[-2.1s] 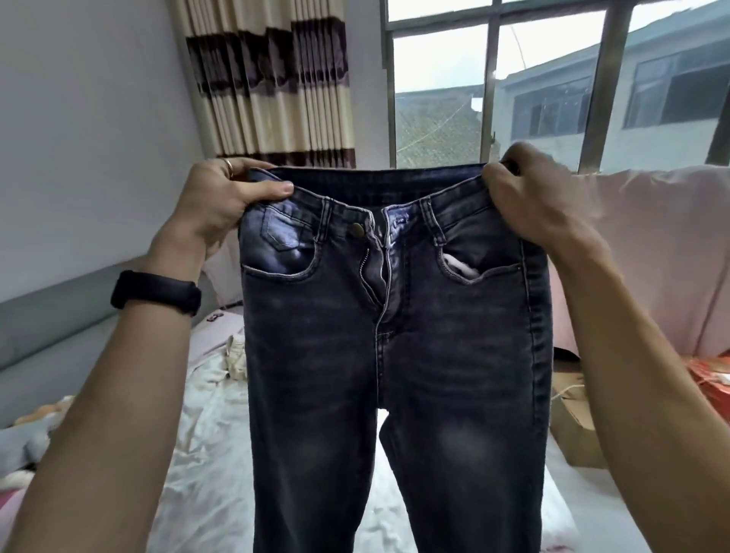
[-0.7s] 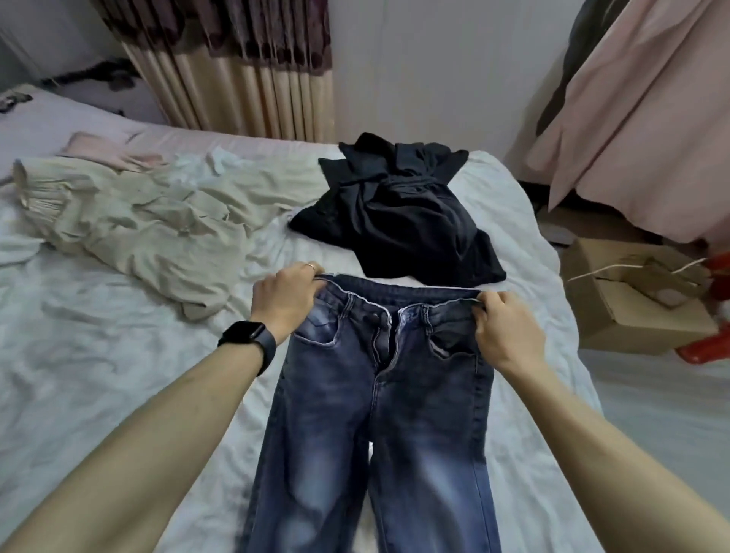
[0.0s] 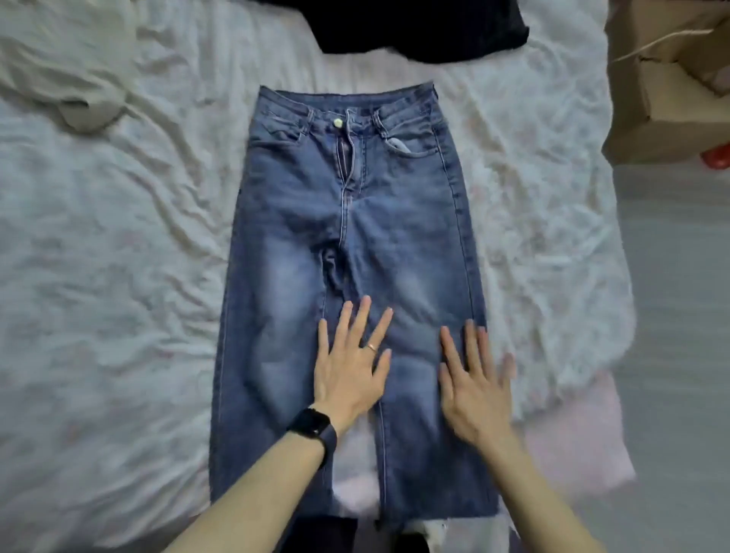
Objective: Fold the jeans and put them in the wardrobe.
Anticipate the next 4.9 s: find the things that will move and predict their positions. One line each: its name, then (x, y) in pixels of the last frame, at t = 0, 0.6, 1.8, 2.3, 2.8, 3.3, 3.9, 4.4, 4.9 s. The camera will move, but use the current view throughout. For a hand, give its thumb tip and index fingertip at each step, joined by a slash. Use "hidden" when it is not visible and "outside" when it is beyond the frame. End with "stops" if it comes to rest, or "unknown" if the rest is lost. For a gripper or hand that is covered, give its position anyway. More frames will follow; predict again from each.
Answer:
blue jeans: (354, 285) (378, 321) (379, 334) (390, 360) (289, 390) (266, 358) (273, 349) (312, 300) (296, 268)
left hand: (388, 351)/(385, 308) (417, 552)/(404, 548) (496, 484)/(466, 476) outside outside outside/(230, 550) (230, 454)/(224, 415) (355, 235)/(332, 208) (242, 200)/(239, 206)
right hand: (443, 367)/(450, 330) (477, 531)/(482, 512) (475, 373)/(486, 369) (475, 409)/(475, 393) (287, 433)/(300, 403) (234, 407)/(245, 377) (285, 413)/(303, 375) (386, 126)/(415, 157) (292, 89)/(314, 82)

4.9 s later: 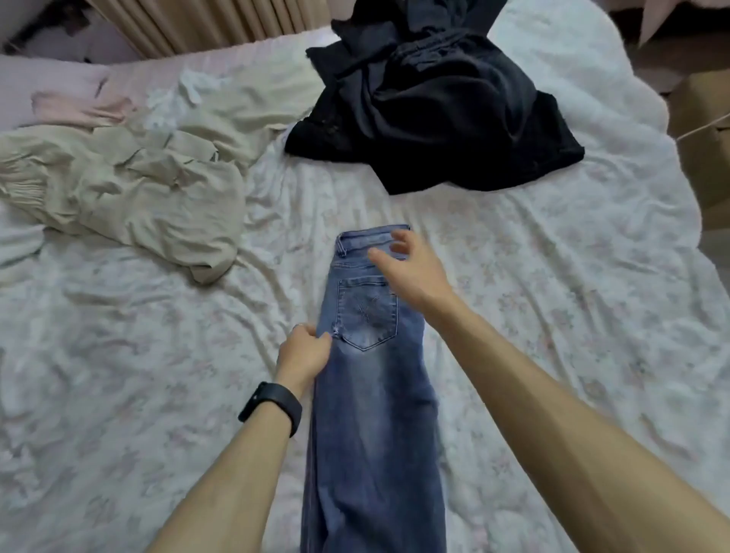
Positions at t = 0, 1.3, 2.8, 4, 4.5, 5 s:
blue jeans: (376, 399) (363, 413) (375, 359) (368, 432) outside outside
left hand: (326, 331)/(323, 334) (369, 346)/(366, 313) (338, 251)/(325, 253) outside outside outside
right hand: (370, 250)/(386, 234) (406, 367)/(407, 392) (386, 246)/(401, 259) outside outside outside

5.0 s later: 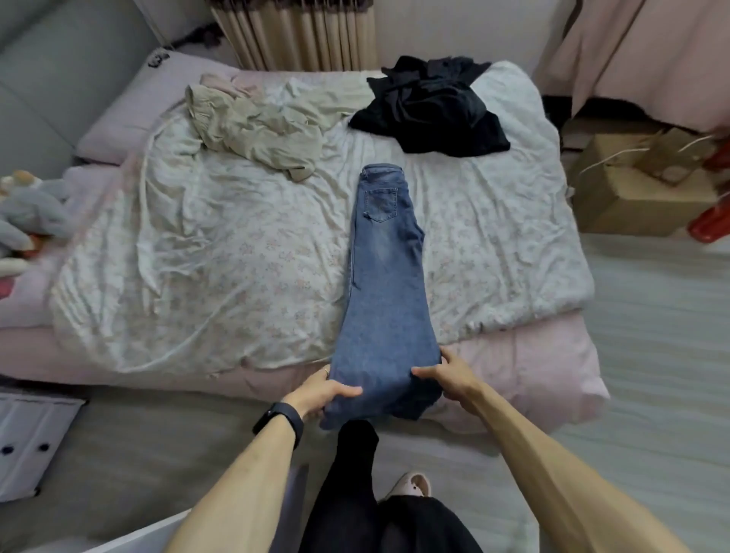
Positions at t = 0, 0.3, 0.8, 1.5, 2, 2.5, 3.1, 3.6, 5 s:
blue jeans: (386, 291) (388, 309) (386, 322) (389, 329) (388, 325) (387, 323) (384, 324) (382, 319) (376, 225)
left hand: (362, 391)/(354, 376) (358, 412)/(352, 403) (340, 437)/(338, 435) (341, 468)/(336, 456) (346, 466)/(348, 455) (350, 468)/(346, 446) (308, 483)/(327, 460) (339, 437)/(335, 426) (355, 209)/(350, 202)
right hand: (415, 373)/(421, 359) (419, 407)/(425, 389) (428, 442)/(431, 434) (438, 432)/(440, 457) (438, 457)/(444, 459) (427, 460)/(436, 440) (449, 474)/(437, 462) (431, 446)/(440, 437) (421, 214)/(423, 212)

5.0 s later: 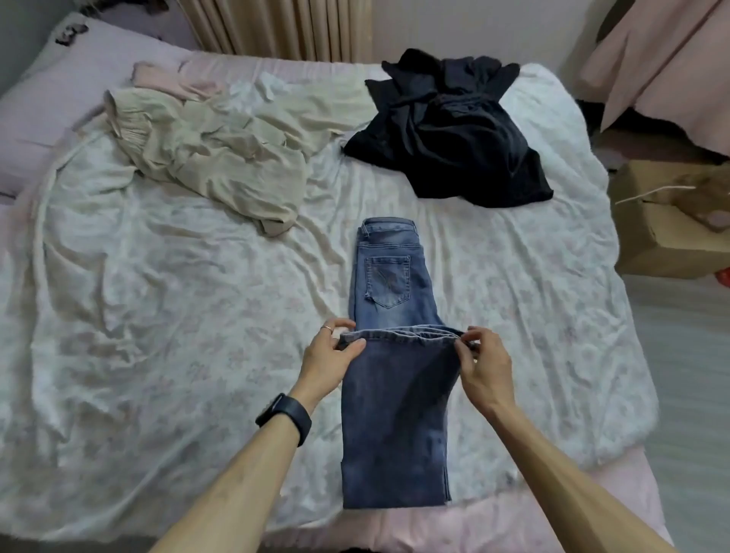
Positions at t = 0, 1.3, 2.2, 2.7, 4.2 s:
blue jeans: (395, 365) (392, 296) (393, 309) (392, 309) (402, 389)
left hand: (364, 341)/(357, 330) (382, 266)/(376, 239) (374, 428)/(379, 391) (365, 411)/(371, 388) (368, 332)/(363, 335)
right hand: (459, 344)/(462, 343) (412, 247)/(421, 230) (418, 425)/(420, 389) (423, 415)/(414, 394) (430, 336)/(429, 334)

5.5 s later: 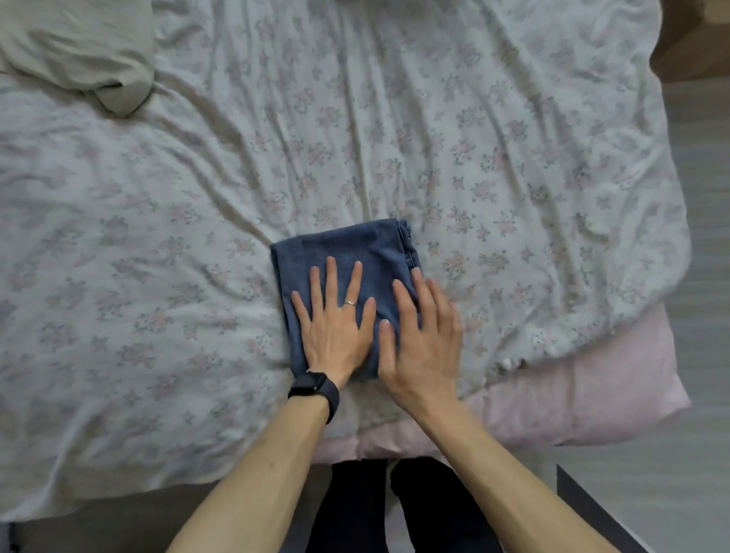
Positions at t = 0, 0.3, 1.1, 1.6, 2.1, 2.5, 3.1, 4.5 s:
blue jeans: (348, 291) (353, 301) (351, 302) (356, 304) (336, 298) (332, 290) (332, 293) (200, 466)
left hand: (369, 298)/(349, 262) (355, 306)/(336, 270) (337, 267)/(327, 233) (359, 252)/(352, 239) (287, 302)/(274, 295) (344, 293)/(332, 253) (288, 290)/(241, 265) outside
right hand: (387, 319)/(402, 281) (370, 295)/(372, 260) (361, 256)/(395, 221) (380, 358)/(396, 363) (396, 260)/(403, 249) (344, 288)/(342, 250) (382, 262)/(397, 226) (378, 353)/(304, 173)

